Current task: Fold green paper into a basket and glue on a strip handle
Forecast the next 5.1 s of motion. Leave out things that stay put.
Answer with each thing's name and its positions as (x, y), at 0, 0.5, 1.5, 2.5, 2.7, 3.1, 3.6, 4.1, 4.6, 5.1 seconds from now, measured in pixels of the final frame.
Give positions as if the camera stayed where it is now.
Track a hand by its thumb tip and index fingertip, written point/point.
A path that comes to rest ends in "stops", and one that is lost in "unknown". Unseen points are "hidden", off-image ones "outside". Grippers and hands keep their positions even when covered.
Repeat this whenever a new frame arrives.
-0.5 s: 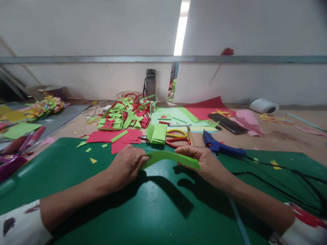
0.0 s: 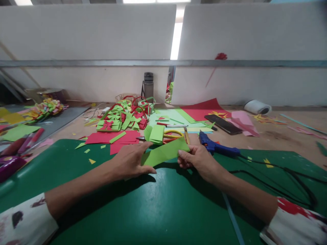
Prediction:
light green paper strip: (165, 152) (162, 155) (162, 155) (163, 160) (154, 142) (159, 169) (158, 173) (155, 167) (155, 160) (161, 169)
light green paper strip: hidden hidden hidden (163, 168) (157, 164) (157, 148) stops
left hand: (155, 171)/(153, 145) (146, 157)/(149, 151) (160, 163)/(163, 147) (158, 158)/(160, 161) (151, 145)/(153, 148) (152, 171)/(153, 175) (153, 175)/(150, 182) (139, 159)/(140, 158) (133, 156)/(134, 164) (146, 173)/(150, 175)
right hand: (176, 151)/(180, 158) (178, 146)/(182, 155) (178, 154)/(177, 157) (176, 156)/(177, 157) (172, 166)/(174, 165) (177, 154)/(175, 156) (171, 183)/(170, 182) (176, 161)/(175, 162) (183, 160)/(180, 167) (177, 170)/(176, 173)

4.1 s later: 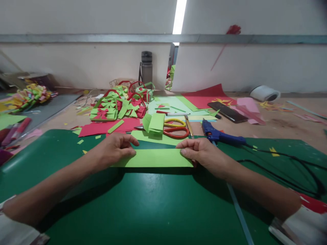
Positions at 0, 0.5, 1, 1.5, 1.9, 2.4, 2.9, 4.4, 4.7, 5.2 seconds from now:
light green paper strip: (154, 158) (154, 152) (161, 160) (162, 159) (163, 161) (163, 160) (163, 161) (164, 161) (164, 160) (167, 159)
left hand: (137, 150)/(138, 149) (131, 148)/(132, 155) (145, 165)/(150, 166) (148, 161)/(144, 169) (147, 161)/(145, 167) (149, 159)/(143, 166) (148, 158)/(142, 165) (147, 158)/(142, 165) (147, 158)/(142, 165) (147, 159)/(162, 157)
right hand: (178, 152)/(176, 152) (186, 151)/(182, 158) (179, 161)/(177, 164) (177, 160)/(181, 166) (178, 160)/(184, 168) (178, 157)/(185, 165) (179, 158)/(184, 164) (184, 157)/(186, 163) (184, 157)/(186, 164) (184, 156)/(176, 157)

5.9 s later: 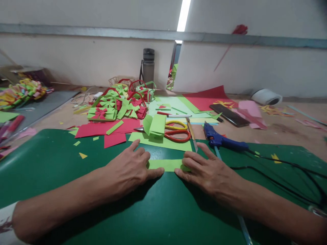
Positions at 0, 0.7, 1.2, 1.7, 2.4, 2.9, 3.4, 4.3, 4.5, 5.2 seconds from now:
light green paper strip: (166, 165) (163, 165) (160, 165) (156, 165) (152, 165) stops
left hand: (148, 170)/(165, 169) (149, 170)/(165, 169) (143, 165)/(154, 165) (138, 169)/(136, 174) (132, 162)/(124, 172) (129, 162)/(121, 171) (128, 163)/(122, 171) stops
right hand: (188, 177)/(176, 172) (213, 169)/(201, 165) (169, 165)/(165, 167) (173, 168)/(178, 172) (173, 163)/(181, 169) stops

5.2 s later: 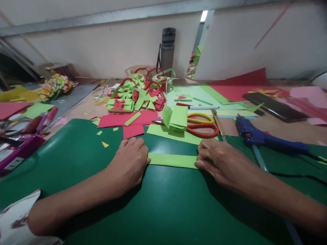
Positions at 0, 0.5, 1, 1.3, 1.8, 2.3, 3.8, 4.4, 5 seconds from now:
light green paper strip: (173, 161) (177, 161) (175, 160) (171, 161) (171, 161) (182, 163) (179, 163) (187, 167) (183, 165)
left hand: (147, 156)/(143, 162) (148, 159)/(176, 156) (153, 164)/(180, 168) (146, 163)/(168, 167) (121, 163)/(138, 162) (188, 208)/(176, 180) (151, 181)/(153, 171) (182, 172)/(177, 175) (174, 163)/(171, 171)
right hand: (196, 160)/(208, 168) (198, 157)/(196, 159) (195, 171)/(180, 167) (194, 173)/(180, 169) (195, 170)/(181, 169) (209, 161)/(192, 163) (221, 168)/(223, 174) (212, 173)/(211, 181) (212, 167)/(214, 177)

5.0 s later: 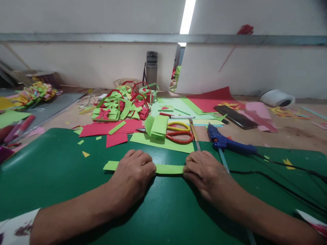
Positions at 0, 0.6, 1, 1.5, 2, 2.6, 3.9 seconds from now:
left hand: (153, 167)/(151, 176) (151, 162)/(147, 168) (151, 163)/(149, 169) (155, 167)/(151, 174) (155, 164)/(149, 171) (155, 165)/(149, 170) (154, 168)/(155, 170)
right hand: (186, 169)/(188, 178) (186, 163)/(190, 174) (182, 169)/(183, 173) (180, 171)/(185, 179) (182, 166)/(188, 176) (185, 164)/(188, 175) (179, 175)/(165, 171)

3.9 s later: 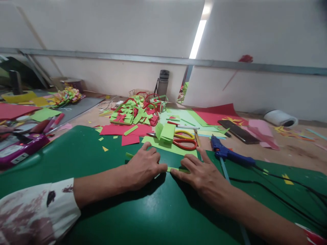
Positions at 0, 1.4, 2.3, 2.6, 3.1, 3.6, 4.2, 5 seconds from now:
light green paper strip: (169, 169) (167, 168) (160, 168) (161, 170) (159, 169) (159, 169) (159, 169) (170, 171)
left hand: (162, 167)/(162, 170) (163, 171)/(167, 173) (153, 167)/(148, 171) (145, 170)/(144, 174) (143, 168)/(138, 174) (142, 164)/(138, 170) (142, 163)/(136, 170) (149, 171)/(170, 172)
right hand: (183, 176)/(171, 171) (179, 167)/(177, 171) (172, 168)/(174, 173) (178, 172)/(183, 177) (175, 168)/(181, 176) (176, 167)/(181, 174) (175, 168)/(181, 173) (178, 169)/(178, 167)

